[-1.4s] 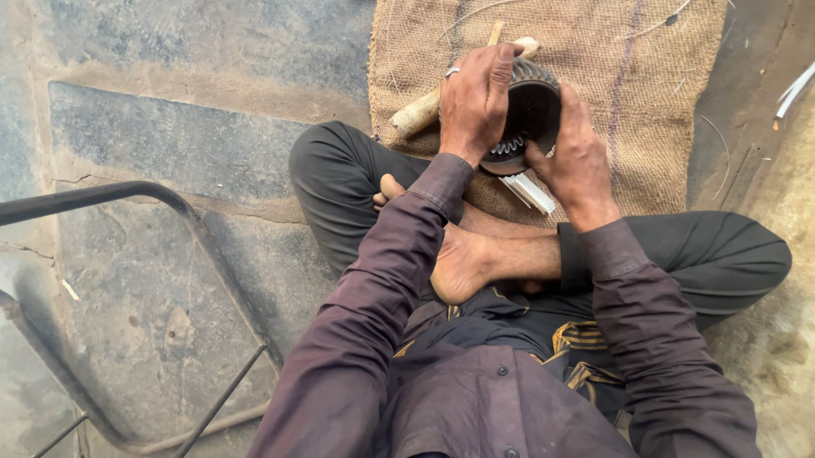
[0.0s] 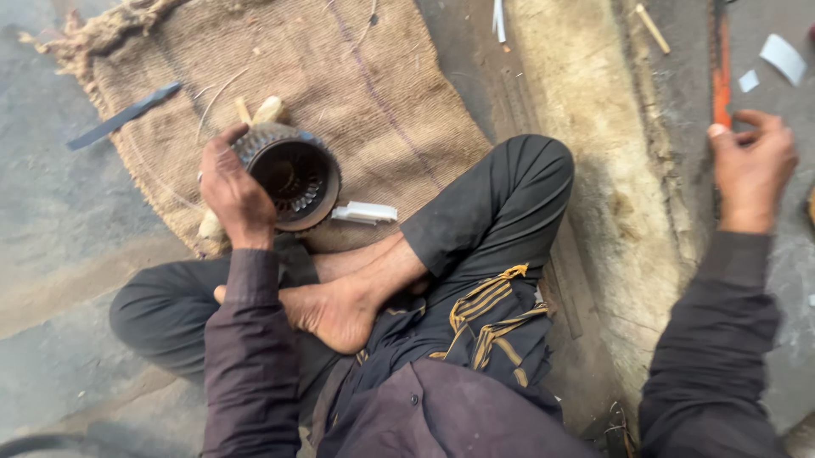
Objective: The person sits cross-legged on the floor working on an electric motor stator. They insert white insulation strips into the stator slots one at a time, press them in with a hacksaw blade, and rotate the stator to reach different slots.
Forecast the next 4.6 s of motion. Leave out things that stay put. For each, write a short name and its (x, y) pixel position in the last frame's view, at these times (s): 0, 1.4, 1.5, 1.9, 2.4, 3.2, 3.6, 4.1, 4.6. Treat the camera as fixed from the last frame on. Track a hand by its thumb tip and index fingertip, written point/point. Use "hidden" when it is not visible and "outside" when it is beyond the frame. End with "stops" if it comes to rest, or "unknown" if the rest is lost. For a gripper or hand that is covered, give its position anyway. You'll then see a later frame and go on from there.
blue finned motor stator: (285, 176) (267, 174) (263, 175) (267, 171) (264, 172) (258, 174) (255, 181) stops
orange and black hacksaw blade: (721, 79) (419, 225) (419, 207) (410, 120) (398, 104) (405, 162) (431, 207) (420, 238) (421, 200)
left hand: (212, 143)/(242, 124) (194, 149)/(233, 124) (192, 151)/(229, 122) (203, 144)/(233, 129) (206, 143)/(241, 139) (202, 148)/(235, 138) (203, 152)/(243, 152) stops
right hand: (714, 129)/(743, 115) (432, 257)/(410, 219) (441, 233)/(410, 199) (438, 120)/(398, 128) (410, 102)/(371, 94) (345, 165)/(344, 152) (342, 186)/(360, 179) (339, 194)/(357, 188) (334, 187)/(352, 182)

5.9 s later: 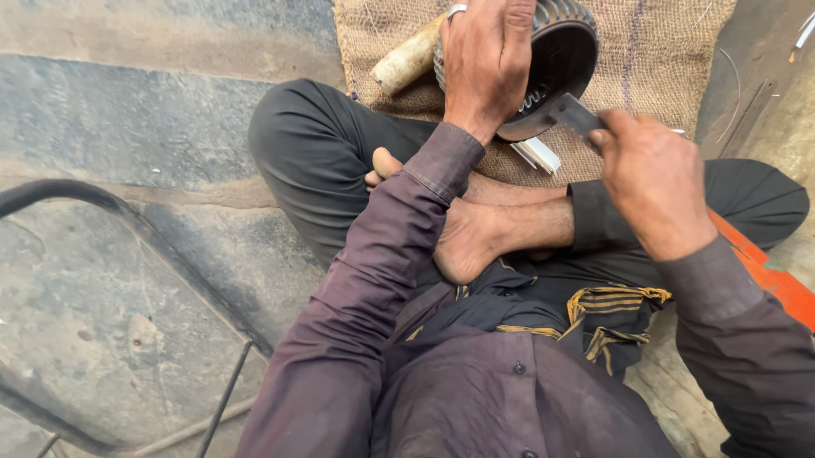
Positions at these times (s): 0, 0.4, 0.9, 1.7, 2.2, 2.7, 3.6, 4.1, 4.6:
blue finned motor stator: (525, 66) (524, 68) (513, 65) (506, 85) (555, 57) (572, 35) (570, 34) (588, 33) (587, 28)
orange and black hacksaw blade: (688, 210) (624, 228) (565, 238) (571, 235) (607, 187) (623, 165) (647, 149) (637, 160) (635, 156)
left hand: outside/(524, 21) (521, 8)/(518, 35) (527, 2)/(521, 24) (530, 78)/(544, 38) (560, 52)/(562, 20) (586, 33)/(581, 6) (598, 32)/(594, 4) (621, 28)/outside (621, 32)/outside
right hand: (591, 131)/(601, 120) (573, 141)/(592, 137) (559, 132)/(565, 131) (562, 129)/(573, 116) (576, 100)/(593, 79) (588, 84)/(601, 57) (596, 84)/(607, 56) (600, 90)/(605, 67) (601, 88)/(610, 59)

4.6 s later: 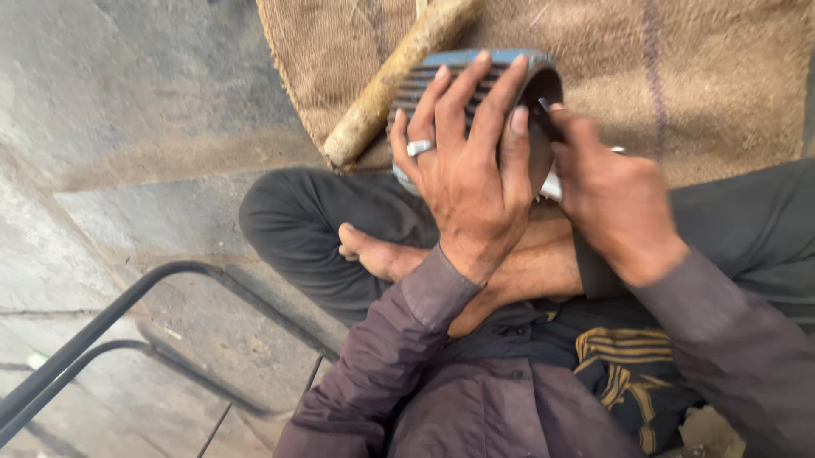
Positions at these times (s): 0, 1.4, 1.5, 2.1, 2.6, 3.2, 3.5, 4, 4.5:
blue finned motor stator: (478, 122) (490, 101) (490, 100) (580, 118) outside (634, 53) (514, 70) (458, 99) (457, 97)
orange and black hacksaw blade: (611, 229) outside outside (813, 371) (811, 363) (807, 369) (799, 362) (793, 344) (784, 339)
thick wooden stick: (400, 79) (400, 79) (400, 79) (400, 79) (400, 79) (400, 79) (400, 79) (400, 79) (385, 27)
left hand: (522, 116)/(519, 68) (563, 141)/(592, 102) (563, 120)/(590, 78) (591, 155)/(528, 47) outside (739, 61)/(684, 64) (574, 95)/(499, 34) (429, 94)/(421, 44) (322, 24)/(364, 10)
right hand: (561, 143)/(565, 107) outside outside outside outside outside outside outside outside

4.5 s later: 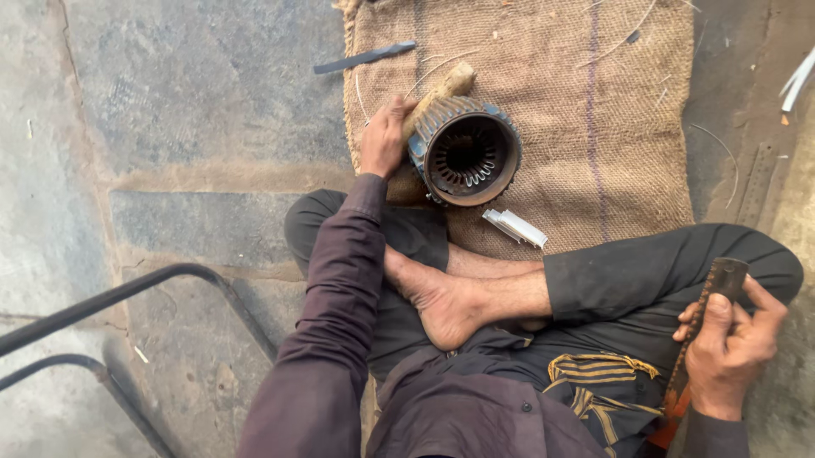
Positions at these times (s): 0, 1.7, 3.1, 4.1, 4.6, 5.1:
blue finned motor stator: (463, 150) (463, 150) (464, 173) (515, 182) (472, 179) (474, 181)
thick wooden stick: (420, 114) (440, 125) (440, 125) (440, 125) (443, 118) (449, 137)
left hand: (399, 88)/(416, 95) (387, 118)/(392, 103) (428, 175)/(411, 135) (510, 232)/(498, 127) (444, 112)/(443, 96) (417, 135)/(420, 104)

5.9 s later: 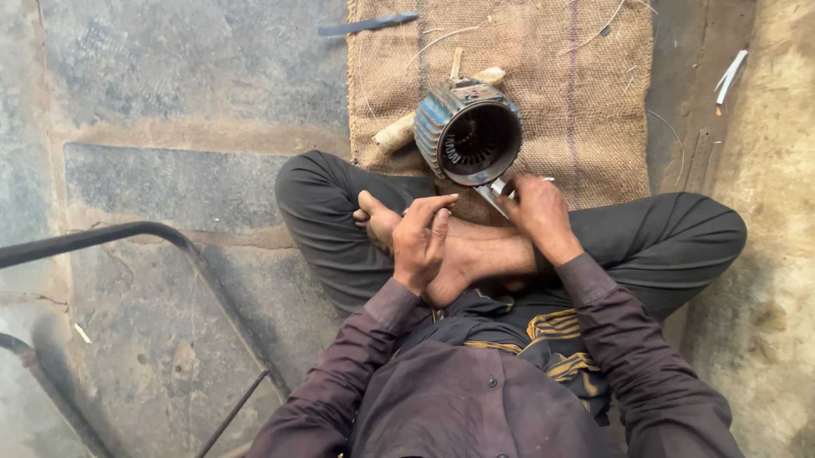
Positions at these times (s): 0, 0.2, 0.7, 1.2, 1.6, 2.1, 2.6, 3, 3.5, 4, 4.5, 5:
white insulation strip: (499, 201) (488, 196) (507, 198) (508, 193) (503, 189) (490, 193) (490, 199) (472, 170) (472, 173) (471, 173) (465, 164) (465, 168)
left hand: (445, 210)/(451, 196) (447, 204)/(454, 191) (473, 195)/(479, 185) (486, 201)/(488, 186) (492, 204)/(489, 185) (484, 200)/(484, 188) (474, 206)/(477, 193) (425, 154)/(420, 134) (422, 147)/(417, 127) stops
right hand: (493, 197)/(506, 189) (482, 203)/(496, 185) (500, 199)/(511, 194) (510, 202)/(515, 177) (513, 198)/(512, 178) (496, 206)/(496, 189) (497, 212)/(499, 203) (474, 172)/(484, 173) (465, 168)/(474, 168) (462, 164)/(472, 168) (460, 154)/(469, 156) (462, 138)/(472, 119)

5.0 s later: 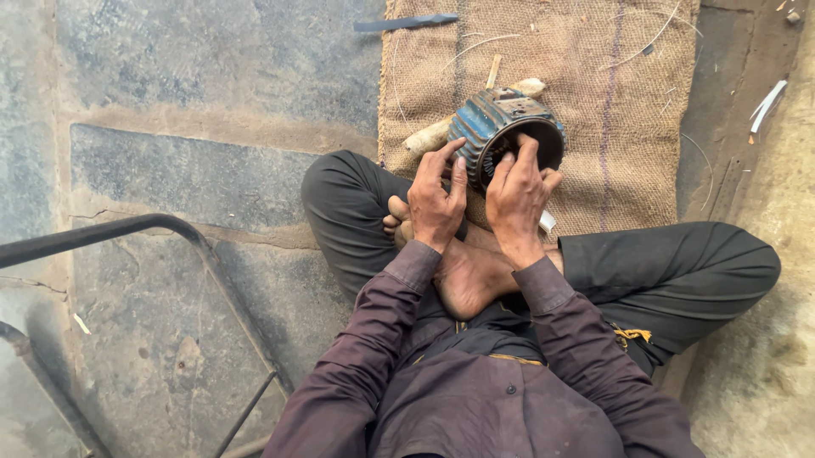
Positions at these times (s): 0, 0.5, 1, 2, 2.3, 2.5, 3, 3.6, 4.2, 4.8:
right hand: (506, 153)/(518, 134) (526, 162)/(528, 152) (516, 201)/(517, 192) (516, 131)/(566, 88) (537, 170)/(578, 129) (506, 141)/(553, 93) (506, 131)/(557, 73) (495, 123)/(552, 59) (515, 196)/(558, 163) (497, 180)/(582, 135)

